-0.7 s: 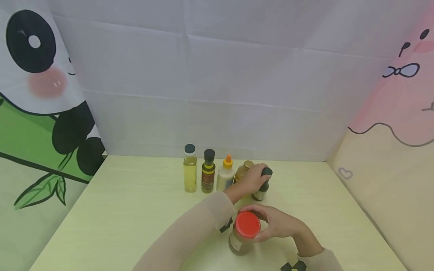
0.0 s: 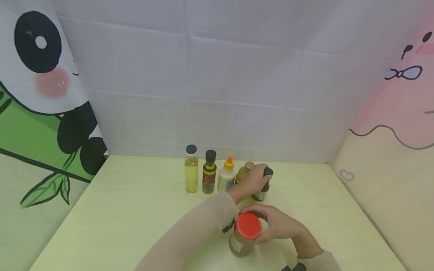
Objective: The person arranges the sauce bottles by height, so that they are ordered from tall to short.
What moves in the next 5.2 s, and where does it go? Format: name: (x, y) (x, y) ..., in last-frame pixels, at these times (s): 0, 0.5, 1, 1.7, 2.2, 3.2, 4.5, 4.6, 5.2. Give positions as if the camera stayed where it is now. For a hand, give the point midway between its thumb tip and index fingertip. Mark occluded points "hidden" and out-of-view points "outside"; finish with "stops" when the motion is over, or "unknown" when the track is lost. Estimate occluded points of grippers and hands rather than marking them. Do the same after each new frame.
brown sauce jar with red lid: (245, 235) (245, 234) (251, 229) (257, 219) (265, 211) (276, 198) (281, 187) stops
right hand: (240, 226) (240, 225) (245, 217) (252, 206) (260, 200) (272, 187) (276, 176) stops

